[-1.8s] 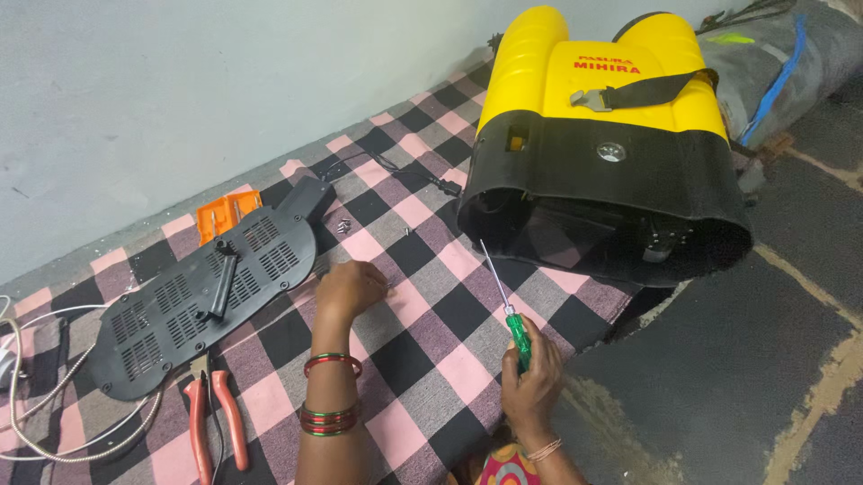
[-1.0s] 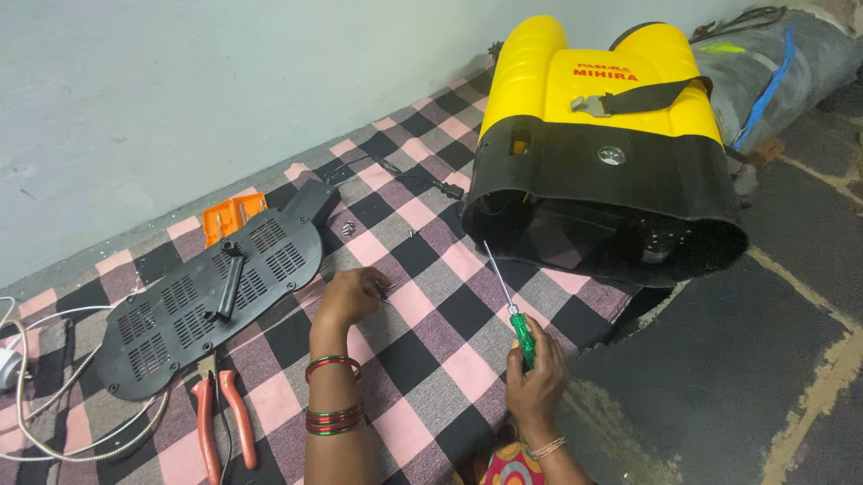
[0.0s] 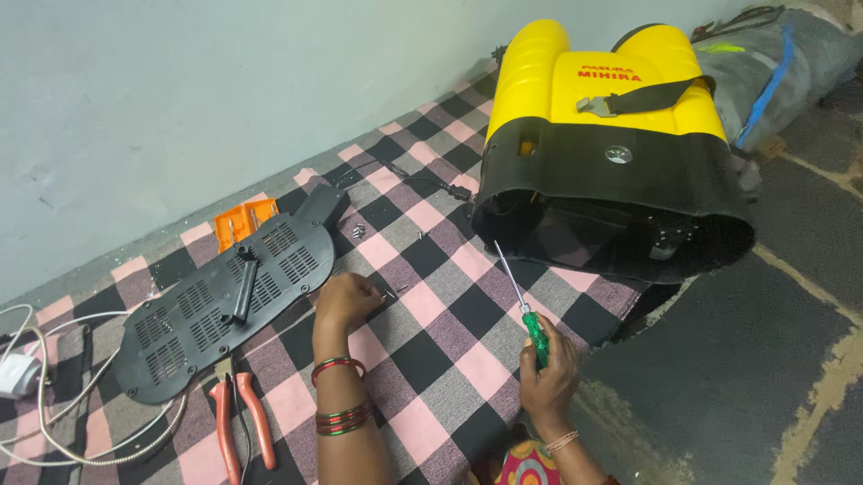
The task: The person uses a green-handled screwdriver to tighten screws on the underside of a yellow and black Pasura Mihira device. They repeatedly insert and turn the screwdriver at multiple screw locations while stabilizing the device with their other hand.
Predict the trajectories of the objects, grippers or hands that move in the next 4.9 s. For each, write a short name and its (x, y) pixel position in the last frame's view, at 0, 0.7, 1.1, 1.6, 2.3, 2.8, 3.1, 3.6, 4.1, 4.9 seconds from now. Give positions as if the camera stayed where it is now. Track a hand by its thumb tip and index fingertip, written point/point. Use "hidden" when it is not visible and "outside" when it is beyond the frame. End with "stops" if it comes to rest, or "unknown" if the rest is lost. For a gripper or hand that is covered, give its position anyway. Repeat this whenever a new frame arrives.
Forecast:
green-handled screwdriver: (526, 309) (528, 310) (535, 315) (605, 332) (672, 325) (689, 332) (682, 338) (682, 341) (682, 342) (686, 334)
small metal screw: hidden (371, 254) (437, 241) (582, 263) (629, 266) (639, 265) (633, 264) (623, 265) (623, 263) (618, 258)
left hand: (376, 297)/(371, 294) (370, 256)/(362, 255) (448, 253)/(444, 251) (587, 271)/(586, 265) (639, 272)/(642, 267) (632, 267)/(637, 263) (626, 265)/(632, 264) (617, 265)/(623, 264) stops
right hand: (529, 345)/(539, 317) (534, 346)/(542, 317) (536, 351)/(548, 320) (617, 365)/(611, 344) (687, 357)/(690, 344) (702, 357)/(696, 341) (701, 365)/(690, 346) (705, 371)/(690, 352) (702, 370)/(689, 351) (702, 363)/(693, 342)

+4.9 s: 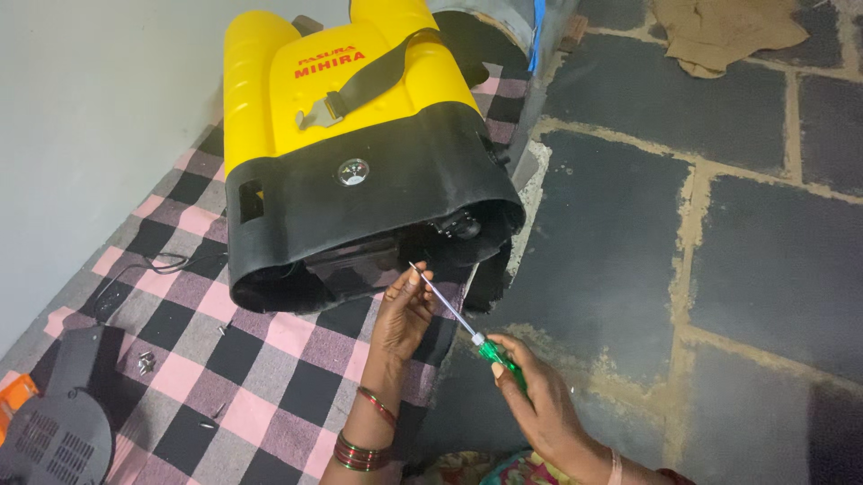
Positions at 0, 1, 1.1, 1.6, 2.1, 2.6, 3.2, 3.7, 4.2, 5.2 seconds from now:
green-handled screwdriver: (479, 338) (467, 321) (466, 320) (458, 319) (445, 316) (447, 320) (456, 334) (421, 348) (334, 341) (334, 341)
small metal screw: (411, 264) (405, 240) (403, 239) (403, 241) (405, 243) hidden hidden hidden hidden hidden
left hand: (414, 277)/(421, 266) (402, 252)/(413, 244) (401, 250)/(412, 244) (404, 255)/(410, 245) (403, 262)/(408, 245) (403, 285)/(400, 275) (399, 287)/(395, 265) (400, 314)/(424, 318) (331, 301)/(327, 292) (334, 299)/(327, 294)
right hand: (497, 368)/(491, 340) (484, 352)/(476, 321) (483, 352)/(475, 321) (475, 349)/(465, 319) (459, 334)/(439, 333) (460, 328)/(451, 341) (472, 346)/(451, 342) (447, 339)/(441, 333) (402, 255)/(405, 224) (404, 250)/(407, 239)

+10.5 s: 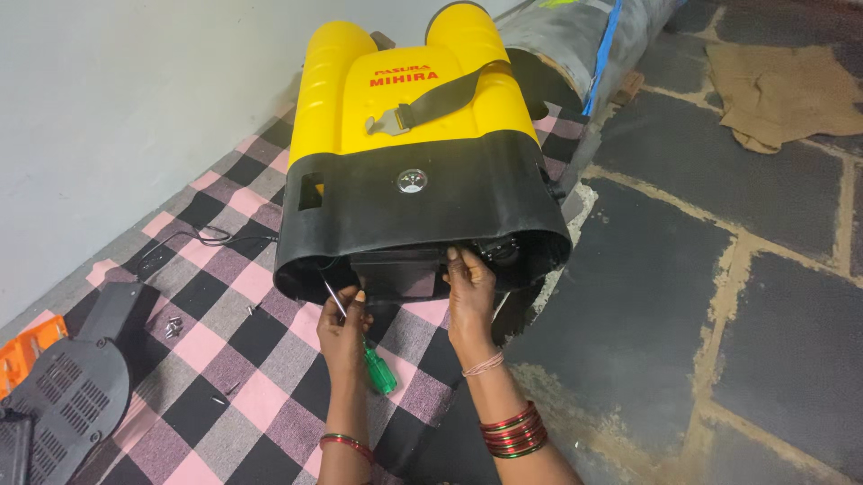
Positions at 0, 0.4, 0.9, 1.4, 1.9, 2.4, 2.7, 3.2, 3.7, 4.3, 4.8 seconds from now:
green-handled screwdriver: (359, 337) (357, 335) (358, 345) (419, 377) (492, 356) (483, 346) (471, 339) (470, 338) (469, 336) stops
left hand: (359, 297)/(356, 290) (358, 296)/(355, 291) (332, 309)/(354, 303) (405, 330)/(427, 326) (448, 265)/(405, 228) (448, 265)/(409, 226) (447, 269)/(409, 227) (447, 270)/(409, 230) stops
right hand: (450, 252)/(442, 250) (449, 247)/(447, 243) (458, 268)/(449, 265) (423, 408)/(423, 377) (490, 374)/(479, 350) (485, 367)/(477, 336) (473, 359)/(466, 333) (470, 353)/(462, 333) (471, 354)/(462, 332) (473, 361)/(485, 326) (472, 353)/(483, 324)

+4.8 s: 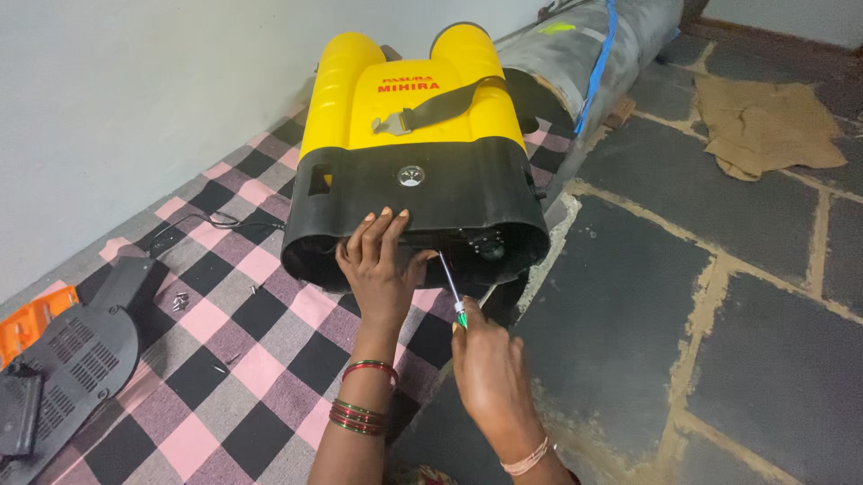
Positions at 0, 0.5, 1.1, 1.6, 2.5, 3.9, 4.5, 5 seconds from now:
green-handled screwdriver: (458, 307) (457, 303) (451, 324) (447, 319) (444, 322) (450, 310) (458, 309) (454, 314)
left hand: (435, 254)/(404, 217) (425, 250)/(402, 214) (426, 251)/(402, 213) (440, 283)/(445, 304) (451, 281)/(444, 291) (453, 273)/(456, 285) stops
right hand: (458, 327)/(470, 303) (455, 321)/(468, 294) (457, 318)/(438, 307) (460, 317)/(443, 322) (457, 347)/(438, 348) (444, 346)/(452, 338) (454, 343)/(452, 339) (466, 339)/(443, 337)

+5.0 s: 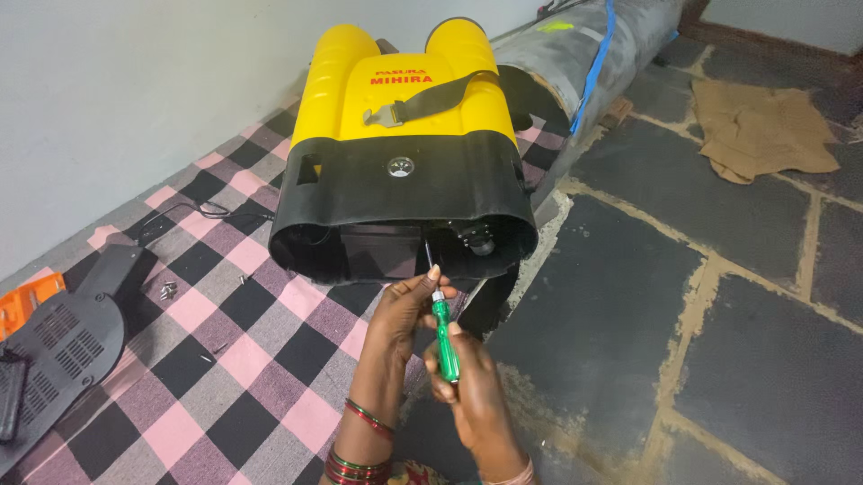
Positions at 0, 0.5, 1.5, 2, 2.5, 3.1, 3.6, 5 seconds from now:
green-handled screwdriver: (441, 309) (443, 305) (439, 301) (445, 303) (448, 298) (451, 301) (449, 303) (462, 298)
left hand: (436, 270)/(447, 284) (431, 280)/(456, 291) (437, 274)/(448, 283) (435, 275)/(450, 273) (438, 270)/(449, 279) (426, 268)/(341, 247) stops
right hand: (452, 333)/(430, 331) (457, 326)/(424, 320) (442, 337)/(444, 331) (458, 328)/(427, 324) (446, 330)/(445, 329) (451, 332)/(467, 304) (458, 320)/(435, 309) (464, 318)/(473, 299)

